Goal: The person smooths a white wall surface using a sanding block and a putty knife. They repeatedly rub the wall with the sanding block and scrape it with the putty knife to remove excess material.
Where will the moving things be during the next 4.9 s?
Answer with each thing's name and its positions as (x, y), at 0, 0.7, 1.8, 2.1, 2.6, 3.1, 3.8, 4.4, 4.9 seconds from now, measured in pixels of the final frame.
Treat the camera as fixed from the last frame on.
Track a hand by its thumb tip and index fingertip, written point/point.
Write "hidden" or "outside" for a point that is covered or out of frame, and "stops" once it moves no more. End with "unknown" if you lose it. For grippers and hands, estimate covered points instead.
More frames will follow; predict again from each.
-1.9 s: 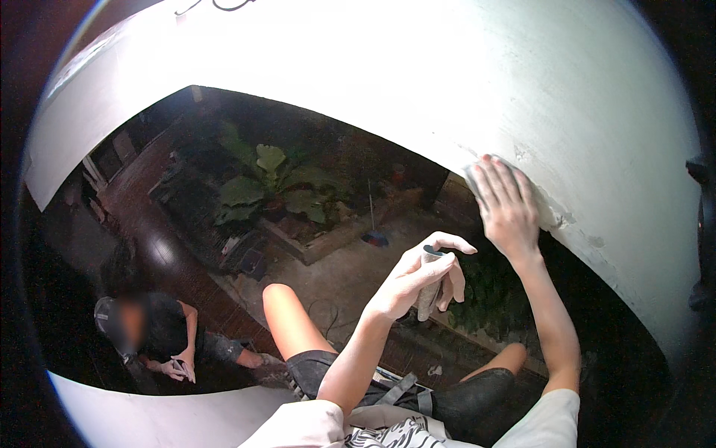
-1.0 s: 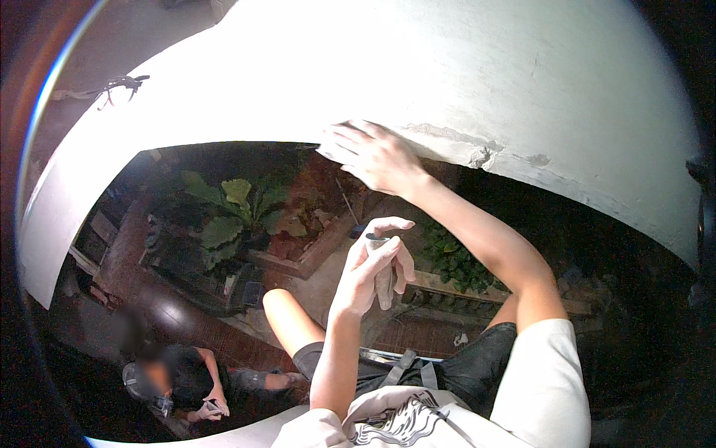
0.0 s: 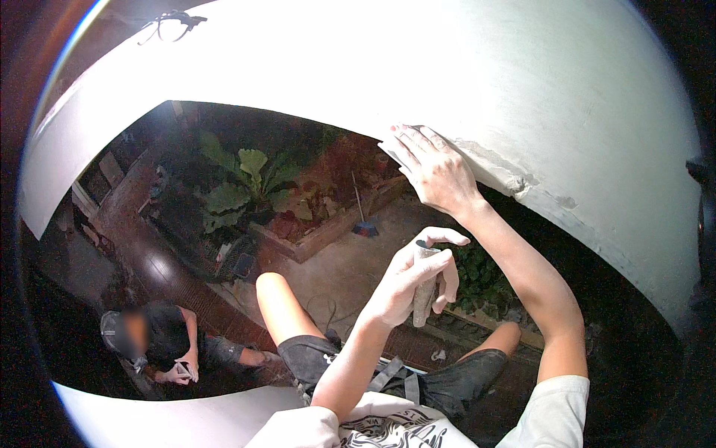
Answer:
folded sandpaper sheet: (405, 146) (400, 141) (311, 108) (365, 124) (318, 106) (489, 149) (394, 131) (569, 214) (592, 269)
rolled sandpaper tube: (423, 282) (405, 277) (308, 238) (343, 233) (368, 252) (370, 247) (390, 269) (421, 284) (431, 287)
left hand: (443, 249)/(462, 237) (424, 243)/(437, 235) (326, 219)/(339, 207) (362, 222)/(375, 207) (392, 242)/(403, 228) (389, 236)/(399, 226) (411, 260)/(415, 254) (438, 281)/(441, 275) (451, 282)/(451, 277)
right hand: (403, 167)/(390, 139) (408, 156)/(385, 137) (319, 123)/(300, 104) (379, 145)/(354, 119) (333, 123)/(311, 101) (475, 169)/(480, 136) (386, 154)/(379, 124) (545, 209)/(579, 205) (583, 267)/(599, 248)

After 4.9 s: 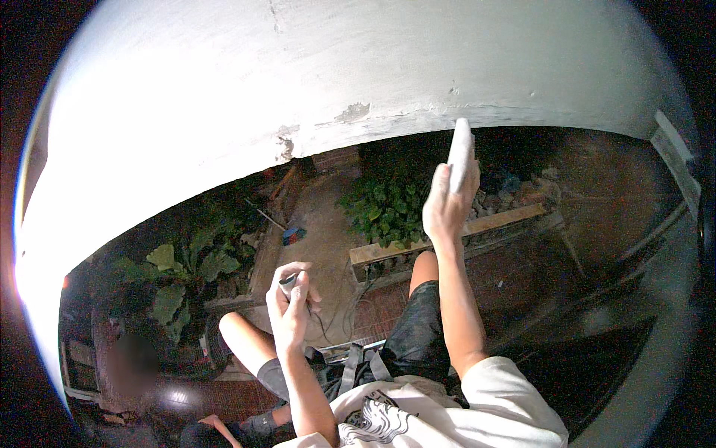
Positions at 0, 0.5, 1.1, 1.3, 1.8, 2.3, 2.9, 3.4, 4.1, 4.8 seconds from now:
folded sandpaper sheet: (460, 155) (422, 176) (451, 149) (422, 105) (377, 114) (302, 106) (204, 99) (185, 114) (194, 108) (202, 120)
rolled sandpaper tube: (290, 287) (342, 236) (245, 229) (258, 240) (283, 233) (239, 203) (244, 205) (235, 215) hidden hidden
left hand: (303, 272)/(307, 265) (385, 229)/(370, 198) (269, 189)/(267, 209) (277, 210)/(273, 225) (309, 216)/(301, 224) (259, 187)/(243, 173) (243, 205)/(215, 159) (235, 208)/(211, 171) unknown
right hand: (442, 162)/(457, 127) (466, 193)/(422, 165) (435, 163)/(455, 133) (386, 125)/(415, 95) (361, 133)/(388, 92) (311, 139)/(283, 105) (224, 135)/(182, 122) (210, 122)/(165, 120) (227, 119)/(180, 125) (228, 139)/(192, 138)

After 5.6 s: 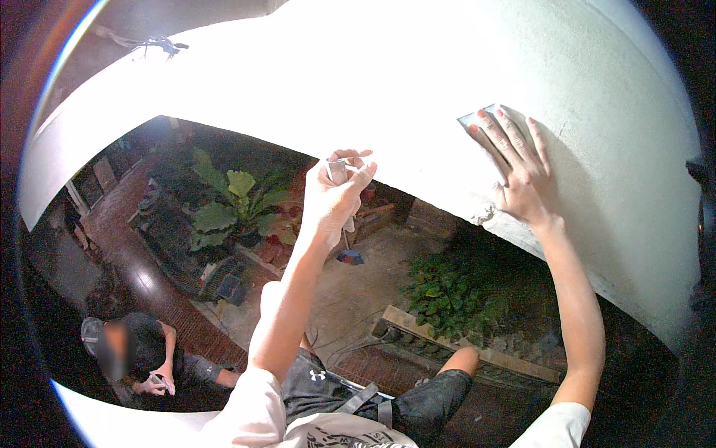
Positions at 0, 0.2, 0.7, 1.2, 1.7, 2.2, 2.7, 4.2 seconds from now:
folded sandpaper sheet: (486, 130) (482, 133) (464, 131) (429, 167) (388, 254) (443, 289) (453, 306) (479, 309)
rolled sandpaper tube: (338, 175) (347, 182) (367, 211) (401, 236) (360, 226) (414, 254) (444, 265) (502, 296)
left hand: (374, 164)/(367, 156) (381, 167)/(373, 162) (392, 193)/(397, 188) (419, 228)/(425, 224) (375, 209)/(376, 214) (418, 269)/(416, 237) (435, 292)/(447, 262) (459, 338)/(469, 324)
right hand: (498, 174)/(471, 128) (491, 176)/(468, 131) (473, 169)/(454, 129) (426, 188)/(407, 165) (403, 266)/(391, 243) (444, 299)/(443, 293) (454, 318)/(453, 307) (489, 317)/(489, 295)

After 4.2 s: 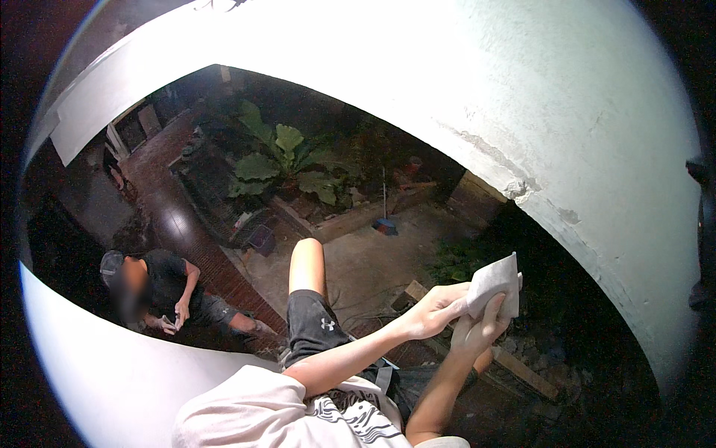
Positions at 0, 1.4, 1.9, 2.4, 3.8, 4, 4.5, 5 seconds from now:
folded sandpaper sheet: (494, 287) (421, 273) (403, 280) (316, 87) (413, 119) (344, 86) (354, 88) (433, 131)
rolled sandpaper tube: (519, 280) (454, 263) (427, 247) (586, 184) (617, 110) (653, 125) (654, 130) (646, 123)
left hand: (469, 310)/(482, 300) (426, 275)/(421, 269) (411, 276)/(400, 276) (321, 91)/(315, 77) (402, 121)/(404, 95) (355, 89)/(339, 71) (365, 95)/(352, 74) (418, 142)/(438, 123)
right hand: (502, 297)/(507, 277) (425, 281)/(437, 282) (422, 271)/(427, 261) (582, 193)/(595, 157) (607, 111)/(613, 83) (635, 122)/(645, 105) (639, 120)/(655, 109) (633, 115)/(646, 97)

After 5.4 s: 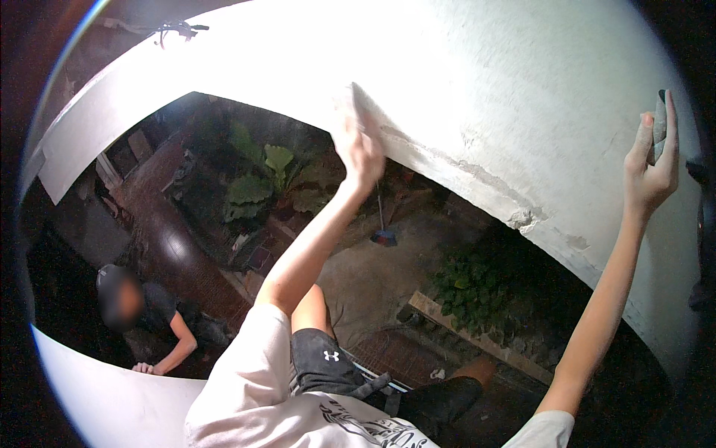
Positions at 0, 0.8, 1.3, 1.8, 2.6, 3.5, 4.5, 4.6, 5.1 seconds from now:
folded sandpaper sheet: (356, 110) (433, 148) (367, 118) (336, 110) (397, 129) (414, 269) (453, 331) (457, 336) (535, 297)
rolled sandpaper tube: (659, 125) (646, 123) (638, 121) (665, 140) (623, 123) (562, 235) (432, 340) (431, 339) (435, 291)
left hand: (365, 120)/(347, 96) (430, 156)/(434, 124) (386, 129)/(365, 100) (350, 113)/(331, 92) (395, 140)/(397, 108) (413, 282)/(419, 260) (442, 319)/(447, 311) (445, 323)/(451, 315) (458, 295)/(465, 271)
right hand: (646, 115)/(656, 93) (633, 117)/(643, 94) (630, 117)/(638, 93) (654, 125)/(666, 107) (621, 134)/(608, 111) (553, 238)/(559, 211) (478, 342)/(479, 329) (478, 344)/(472, 326) (519, 305)/(526, 284)

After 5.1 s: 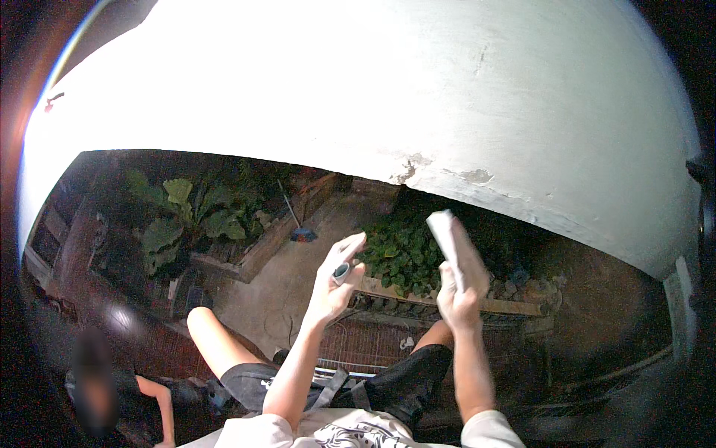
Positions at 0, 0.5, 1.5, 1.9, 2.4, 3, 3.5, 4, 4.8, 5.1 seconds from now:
folded sandpaper sheet: (452, 244) (288, 142) (289, 134) (182, 121) (304, 113) (233, 119) (225, 110) (302, 125) (278, 128) (281, 118)
rolled sandpaper tube: (341, 273) (314, 280) (240, 253) (230, 259) (240, 260) (232, 264) (251, 269) (265, 265) (266, 272) (284, 278)
left hand: (367, 269)/(366, 242) (335, 270)/(337, 248) (264, 235)/(265, 213) (243, 237)/(252, 215) (244, 233)/(249, 215) (224, 241)/(229, 232) (215, 261)/(244, 262) (231, 257)/(258, 254) (235, 263)/(264, 259) (259, 266)/(286, 260)
right hand: (437, 259)/(435, 234) (314, 170)/(276, 156) (309, 162)/(266, 144) (195, 146)/(172, 125) (309, 152)/(273, 130) (245, 141)/(219, 127) (237, 136)/(211, 119) (308, 156)/(268, 139) (292, 152)/(254, 141) (296, 146)/(256, 132)

